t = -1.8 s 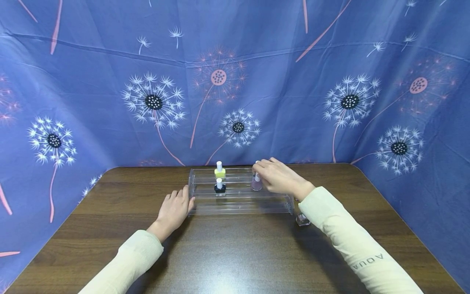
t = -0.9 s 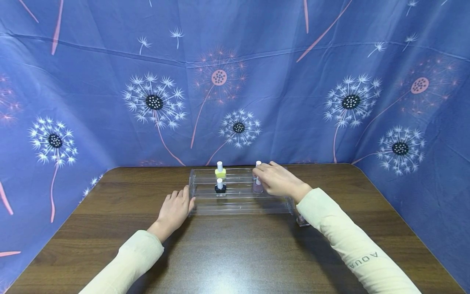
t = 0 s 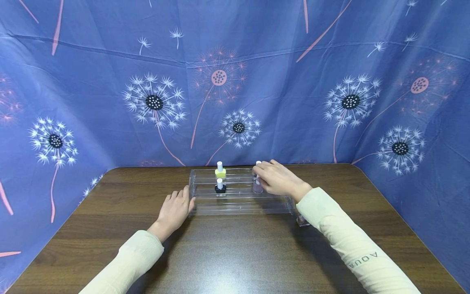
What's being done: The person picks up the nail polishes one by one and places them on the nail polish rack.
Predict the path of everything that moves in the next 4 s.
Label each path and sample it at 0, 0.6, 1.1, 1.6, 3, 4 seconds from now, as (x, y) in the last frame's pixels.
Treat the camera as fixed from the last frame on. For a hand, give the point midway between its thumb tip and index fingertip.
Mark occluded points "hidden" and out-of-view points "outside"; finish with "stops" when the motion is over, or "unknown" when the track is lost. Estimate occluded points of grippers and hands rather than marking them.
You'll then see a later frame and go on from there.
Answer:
right hand: (262, 179) (263, 176) (269, 175) (276, 180) (297, 201) (306, 210)

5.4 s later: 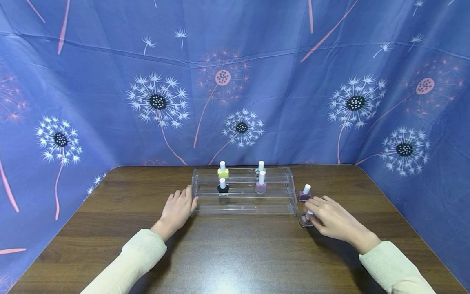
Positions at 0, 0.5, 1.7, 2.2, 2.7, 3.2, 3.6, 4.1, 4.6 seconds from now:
clear pinkish nail polish bottle: (307, 219) (307, 218) (304, 213) (296, 213) (284, 213) (274, 214) (264, 215) (252, 216) (241, 214)
right hand: (315, 217) (315, 216) (312, 209) (303, 210) (291, 211) (279, 212) (270, 214) (256, 213) (243, 212)

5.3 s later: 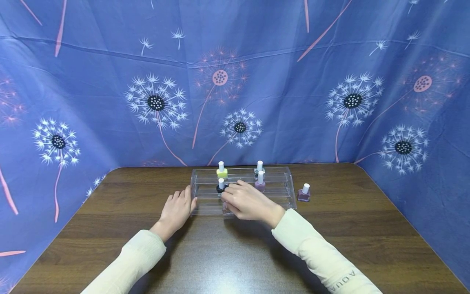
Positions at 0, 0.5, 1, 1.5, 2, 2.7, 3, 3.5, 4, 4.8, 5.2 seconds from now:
right hand: (229, 205) (225, 199) (223, 199) (223, 201) (222, 200) (223, 200) (223, 199) (227, 196) (237, 200) (258, 204) (266, 202)

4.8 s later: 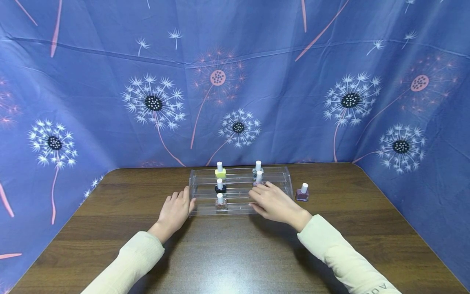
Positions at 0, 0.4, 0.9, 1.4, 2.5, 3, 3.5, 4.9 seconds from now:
right hand: (256, 204) (265, 202) (275, 195) (287, 187) (307, 184) (308, 188) (308, 189) (311, 184)

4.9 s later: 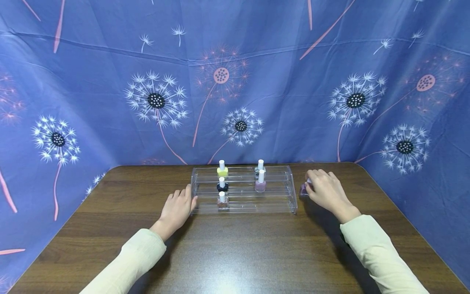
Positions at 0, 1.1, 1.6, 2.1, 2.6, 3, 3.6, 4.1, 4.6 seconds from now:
dark purple nail polish bottle: (305, 189) (300, 184) (294, 187) (282, 192) (272, 195) (266, 198) (260, 201) stops
right hand: (314, 184) (309, 179) (302, 183) (288, 188) (279, 191) (273, 195) (265, 195) stops

